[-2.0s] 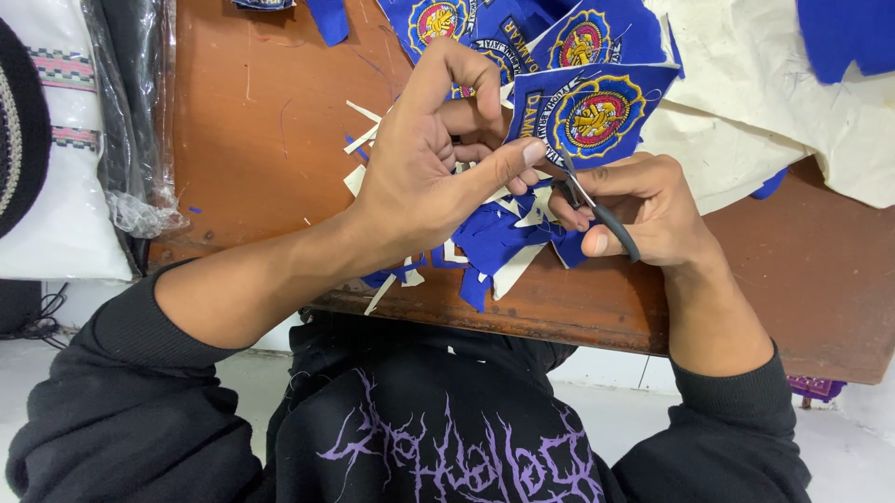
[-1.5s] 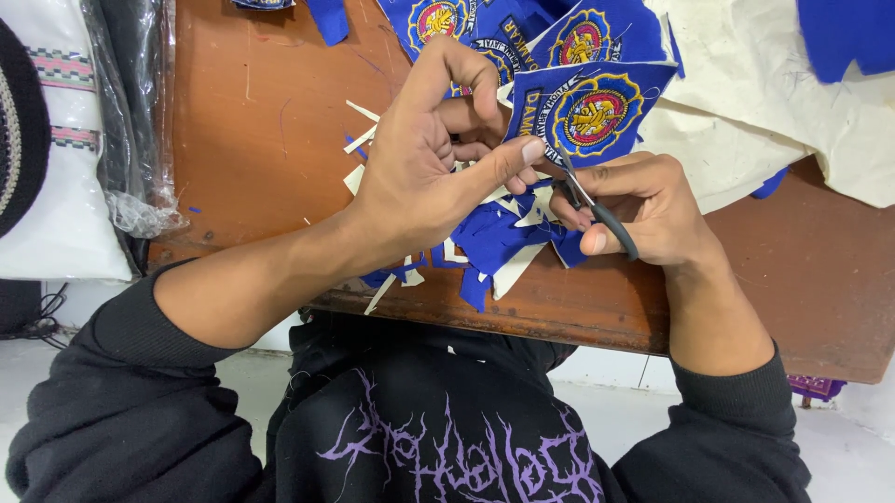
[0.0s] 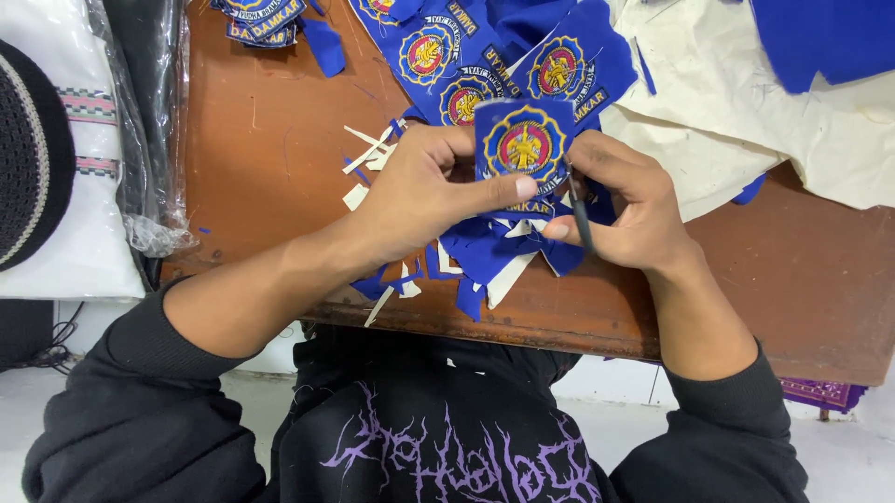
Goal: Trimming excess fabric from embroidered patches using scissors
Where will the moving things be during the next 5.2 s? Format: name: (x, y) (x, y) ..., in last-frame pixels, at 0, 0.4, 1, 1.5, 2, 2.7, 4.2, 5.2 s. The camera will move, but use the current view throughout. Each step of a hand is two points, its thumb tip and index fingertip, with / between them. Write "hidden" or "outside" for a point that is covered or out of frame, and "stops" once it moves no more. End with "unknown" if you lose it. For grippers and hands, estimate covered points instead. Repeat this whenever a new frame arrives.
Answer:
blue embroidered DAMKAR patch: (523, 155) (491, 125) (503, 142) (508, 145) (498, 128) (512, 130) (501, 132) (489, 149)
black-handled scissors: (576, 204) (581, 175) (604, 140) (567, 137) (584, 196) (584, 203) (549, 190) (545, 200)
left hand: (535, 185)/(541, 174) (507, 142)/(511, 122) (514, 158)/(508, 156) (517, 162)/(512, 159) (507, 146)/(515, 128) (515, 155)/(450, 177) (507, 152)/(454, 188) (512, 158)/(511, 174)
right hand: (543, 224)/(549, 168) (536, 239)/(540, 128) (558, 190)/(618, 141) (576, 161)/(581, 127) (573, 243)/(555, 160) (582, 245)/(558, 165) (572, 237)/(517, 191) (545, 236)/(522, 161)

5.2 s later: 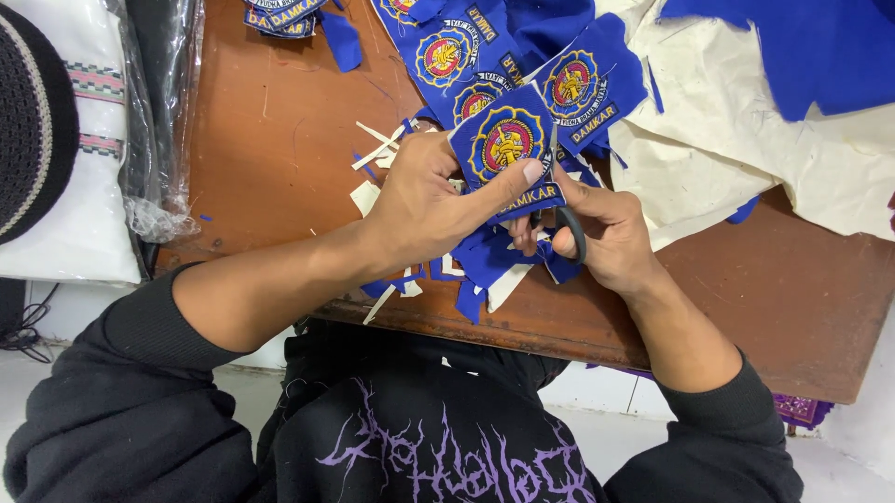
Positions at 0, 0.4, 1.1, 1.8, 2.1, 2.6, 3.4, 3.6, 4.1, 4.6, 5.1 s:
left hand: (535, 163)/(530, 178) (534, 164)/(520, 222) (534, 162)/(526, 223) (528, 157)/(520, 184) (528, 157)/(520, 197) (528, 161)/(518, 209) (522, 159)/(520, 170) (527, 154)/(528, 160) (526, 160)/(510, 183) (524, 162)/(502, 188) (521, 154)/(517, 168)
right hand: (555, 241)/(535, 167) (562, 246)/(529, 178) (557, 245)/(532, 169) (562, 249)/(542, 170) (567, 255)/(533, 179) (556, 252)/(523, 199) (553, 256)/(531, 175) stops

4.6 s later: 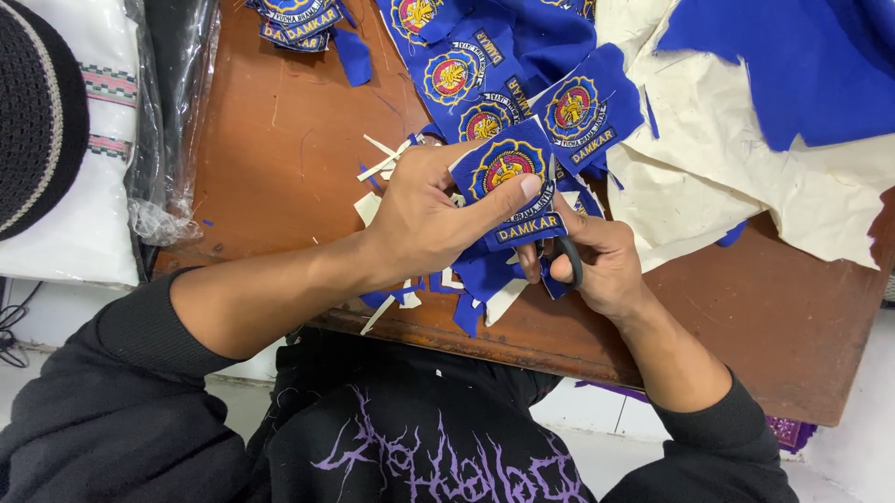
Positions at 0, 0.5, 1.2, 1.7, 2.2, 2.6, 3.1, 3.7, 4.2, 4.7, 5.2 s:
black-handled scissors: (558, 235) (553, 231) (549, 230) (537, 224) (547, 223) stops
left hand: (532, 180)/(508, 204) (529, 172)/(524, 185) (525, 172)/(500, 196) (515, 159)/(463, 192) (530, 163)/(532, 161) (527, 168)/(527, 174) (526, 174)/(507, 195) (530, 179)/(497, 209) (527, 180)/(500, 208) (529, 180)/(488, 212) (528, 182)/(495, 215)
right hand: (555, 269)/(534, 194) (551, 270)/(535, 198) (548, 277)/(541, 192) (526, 263)/(534, 190) (538, 268)/(544, 188) (552, 279)/(539, 191) (544, 278)/(543, 194) stops

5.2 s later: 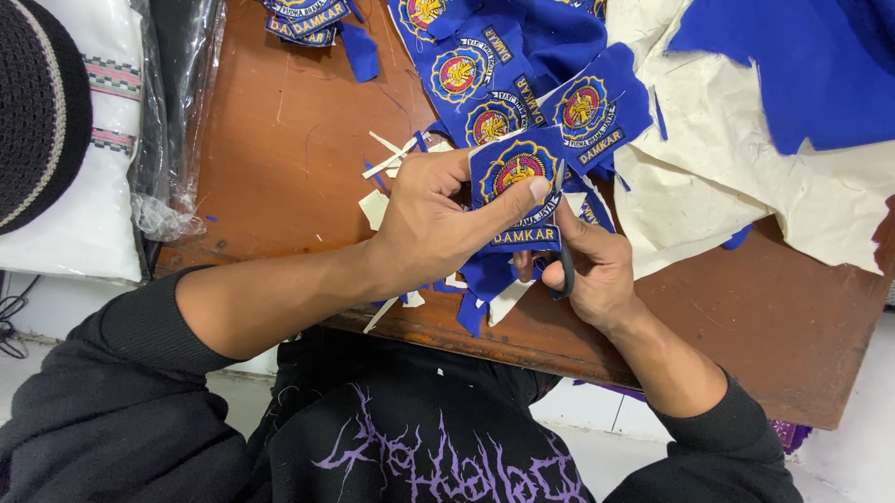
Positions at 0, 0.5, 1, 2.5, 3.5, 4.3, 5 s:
black-handled scissors: (559, 226) (561, 226) (559, 244) (565, 264) (562, 262) (566, 247) (561, 244)
left hand: (539, 184)/(504, 216) (543, 184)/(496, 221) (539, 178)/(523, 191) (543, 178)/(491, 212) (545, 179)/(489, 213) (550, 186)/(522, 213) (545, 184)/(488, 213)
right hand: (548, 278)/(538, 197) (551, 277)/(532, 202) (548, 275)/(526, 214) (549, 271)/(523, 253) (545, 268)/(522, 251) (556, 270)/(520, 224) (550, 274)/(526, 209)

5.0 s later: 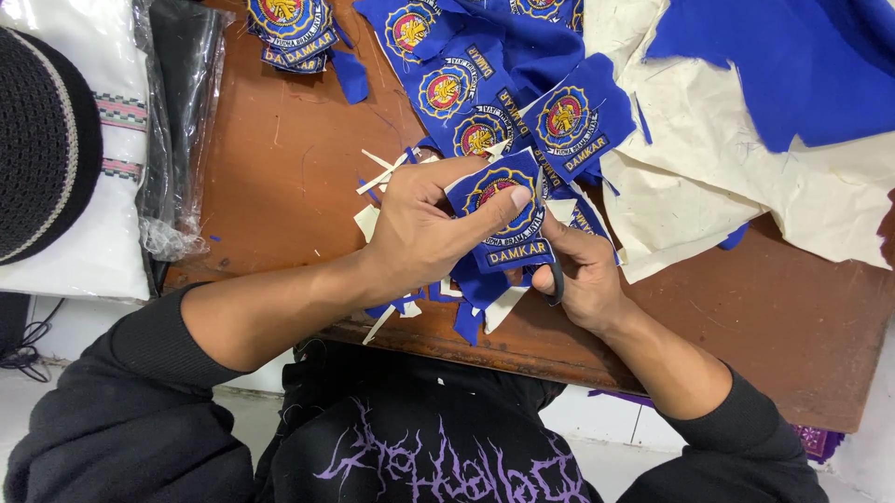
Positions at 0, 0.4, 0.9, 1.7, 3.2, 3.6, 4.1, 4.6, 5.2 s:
left hand: (520, 190)/(468, 221) (523, 194)/(479, 223) (522, 195)/(471, 224) (521, 195)/(471, 222) (524, 197)/(475, 223) (523, 200)/(480, 226) (524, 200)/(471, 224) (521, 190)/(487, 216) (522, 195)/(490, 227)
right hand: (538, 278)/(515, 217) (542, 282)/(516, 209) (539, 279)/(510, 218) (539, 286)/(507, 247) (540, 287)/(506, 237) (544, 288)/(510, 224) (541, 286)/(507, 244) (541, 283)/(505, 240) (545, 277)/(516, 263)

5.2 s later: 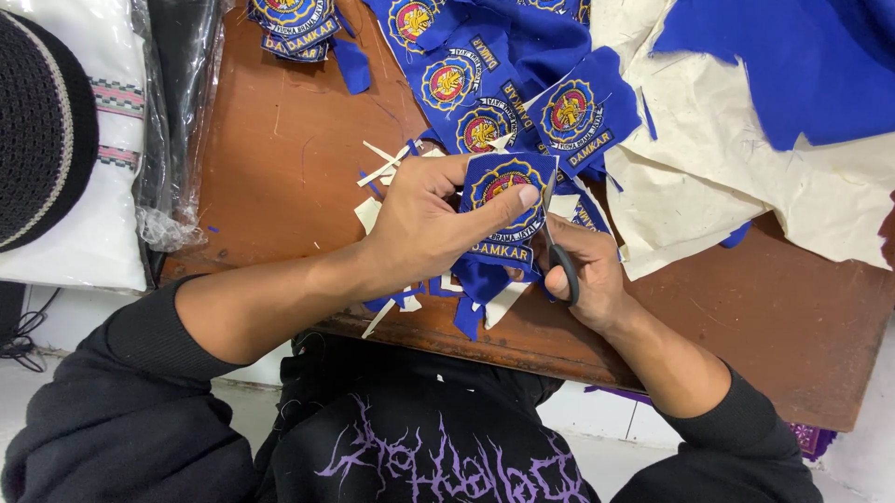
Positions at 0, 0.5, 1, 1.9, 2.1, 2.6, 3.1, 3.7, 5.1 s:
blue embroidered DAMKAR patch: (508, 205) (504, 205) (504, 206) (501, 202) (502, 202) (498, 207) (505, 224) stops
black-handled scissors: (548, 236) (547, 233) (545, 231) (545, 236) (544, 245) (543, 247) (550, 243) (552, 252) (557, 269)
left hand: (528, 190)/(494, 222) (525, 190)/(472, 223) (524, 187)/(479, 222) (525, 184)/(494, 217) (526, 184)/(510, 208) (521, 186)/(509, 197) (528, 191)/(516, 215) (526, 192)/(503, 224) (511, 193)/(527, 200)
right hand: (549, 274)/(518, 259) (543, 274)/(508, 218) (542, 274)/(509, 223) (526, 266)/(508, 237) (504, 269)/(504, 244) (515, 269)/(515, 216) (536, 263)/(523, 224) (527, 265)/(523, 222) (540, 277)/(528, 220)

